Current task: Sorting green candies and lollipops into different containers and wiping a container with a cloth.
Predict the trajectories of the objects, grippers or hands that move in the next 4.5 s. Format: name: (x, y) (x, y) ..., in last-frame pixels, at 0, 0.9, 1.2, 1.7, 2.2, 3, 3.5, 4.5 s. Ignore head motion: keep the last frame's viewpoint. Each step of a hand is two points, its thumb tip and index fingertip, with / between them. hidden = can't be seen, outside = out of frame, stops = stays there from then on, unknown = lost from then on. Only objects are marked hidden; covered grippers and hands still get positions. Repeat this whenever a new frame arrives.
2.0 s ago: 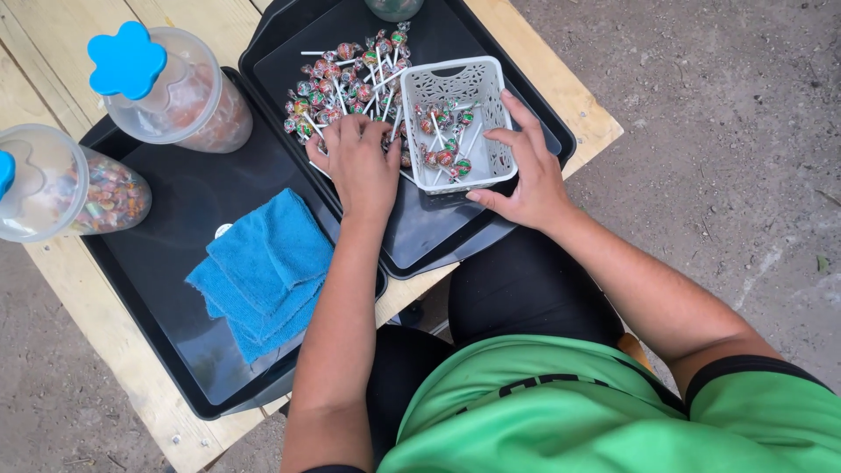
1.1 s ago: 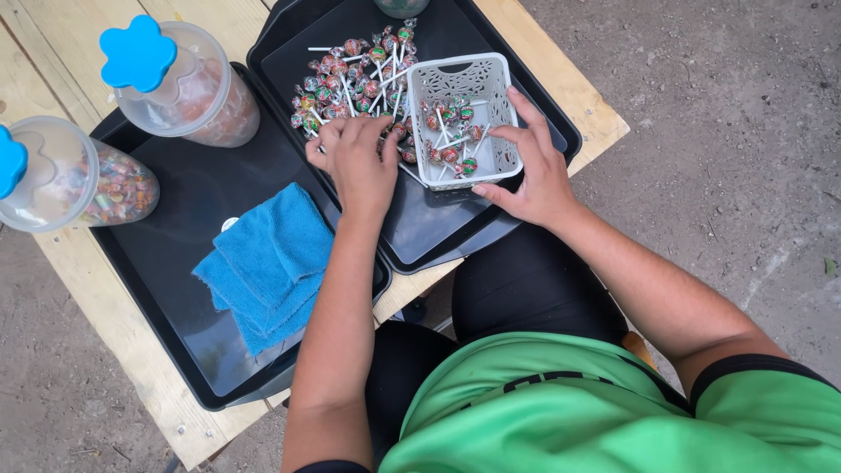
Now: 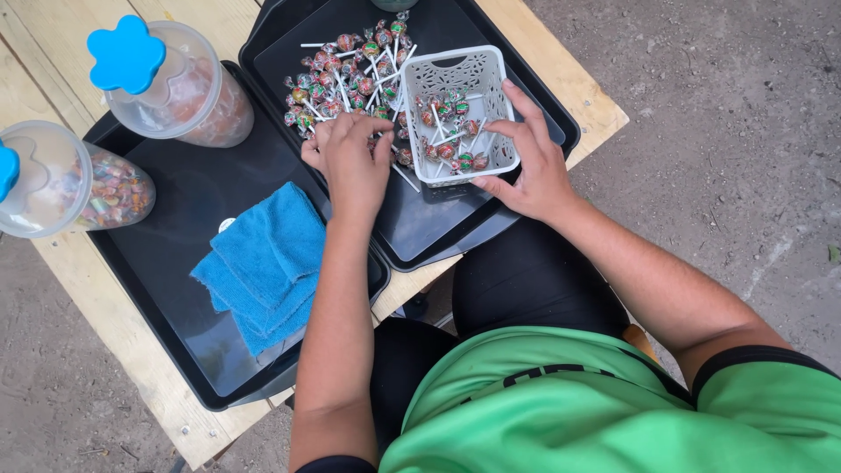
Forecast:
red and green wrapped lollipop: (398, 168) (394, 164) (393, 162) (407, 115) hidden hidden hidden hidden
left hand: (389, 137)/(391, 130) (381, 143)/(418, 95) (403, 167)/(392, 158) (424, 127)/(407, 92) (375, 130)/(380, 106) (373, 121)/(372, 114) (357, 133)/(372, 138) (354, 128)/(339, 138)
right hand: (476, 179)/(489, 125) (478, 181)/(489, 126) (476, 180)/(488, 124) (477, 180)/(489, 124) (511, 169)/(501, 140) (468, 108)/(467, 91) (480, 122)/(480, 108) (433, 143)/(423, 114)

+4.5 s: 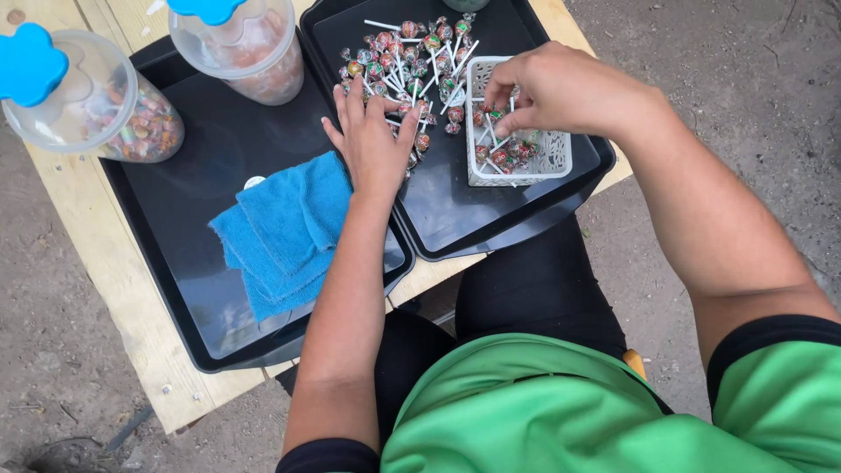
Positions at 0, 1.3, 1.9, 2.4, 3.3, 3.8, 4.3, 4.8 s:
green wrapped lollipop: hidden hidden hidden hidden hidden hidden (427, 70) (530, 78)
left hand: (415, 112)/(397, 118) (398, 121)/(398, 107) (400, 123)/(398, 116) (399, 122)/(400, 115) (412, 128)/(414, 117) (391, 122)/(396, 105) stops
right hand: (500, 139)/(495, 110) (512, 89)/(523, 99) (455, 92)/(445, 98) (499, 135)/(492, 114) (527, 115)/(534, 110) (438, 92)/(429, 96) (437, 84)/(437, 69) (547, 78)/(543, 78)

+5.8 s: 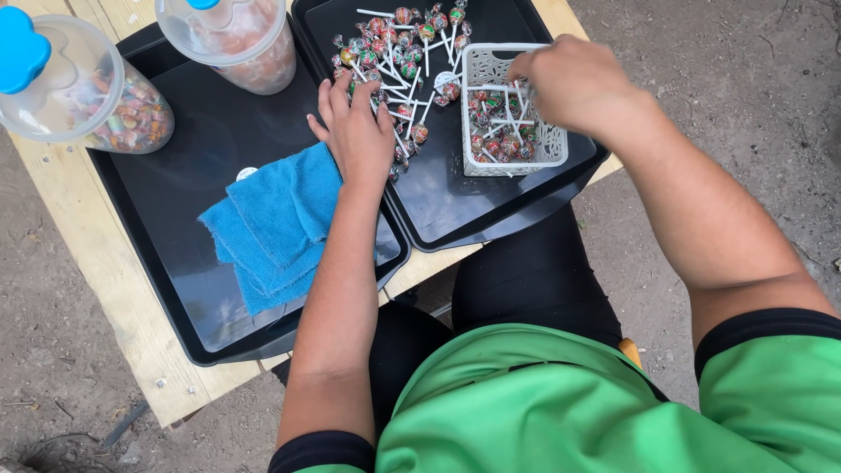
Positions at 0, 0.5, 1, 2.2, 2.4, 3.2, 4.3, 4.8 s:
white perforated plastic basket: (514, 108) (514, 108) (514, 108) (518, 112) (539, 115) stops
red wrapped lollipop: hidden hidden hidden hidden (473, 67) (482, 49) hidden hidden
right hand: (556, 89)/(512, 79) (533, 79)/(517, 91) (439, 102)/(439, 94) (497, 54)/(476, 59) (538, 48)/(525, 58) (500, 64)/(501, 62) (536, 168)/(526, 130) (433, 37)/(434, 16)

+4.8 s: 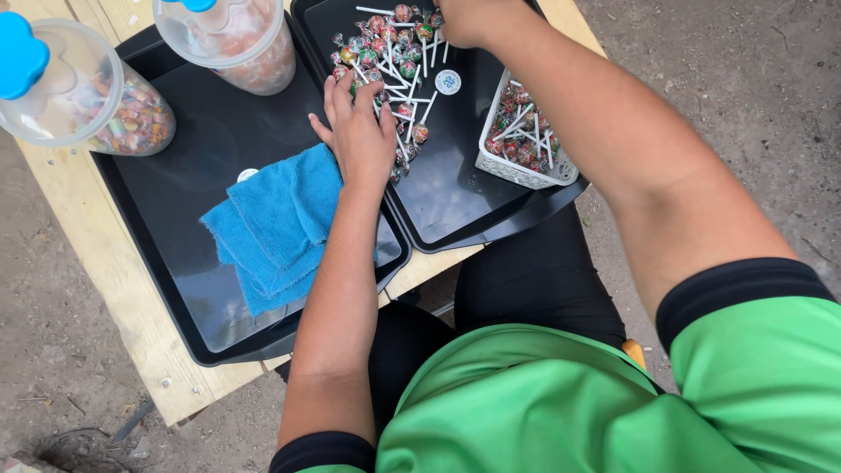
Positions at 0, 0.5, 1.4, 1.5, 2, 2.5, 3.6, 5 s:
small bunch of wrapped lollipops: (440, 29) (470, 41) (572, 54) (575, 49) hidden hidden hidden hidden
green wrapped lollipop: hidden (429, 53) (429, 53) (429, 53) (429, 53) (442, 38) hidden hidden
right hand: (436, 34)/(437, 11) (459, 24)/(458, 32) (565, 69)/(544, 57) (568, 82)/(546, 62) (484, 72)/(469, 72) (444, 54)/(439, 36) (586, 139)/(555, 153) (434, 88)/(419, 93)

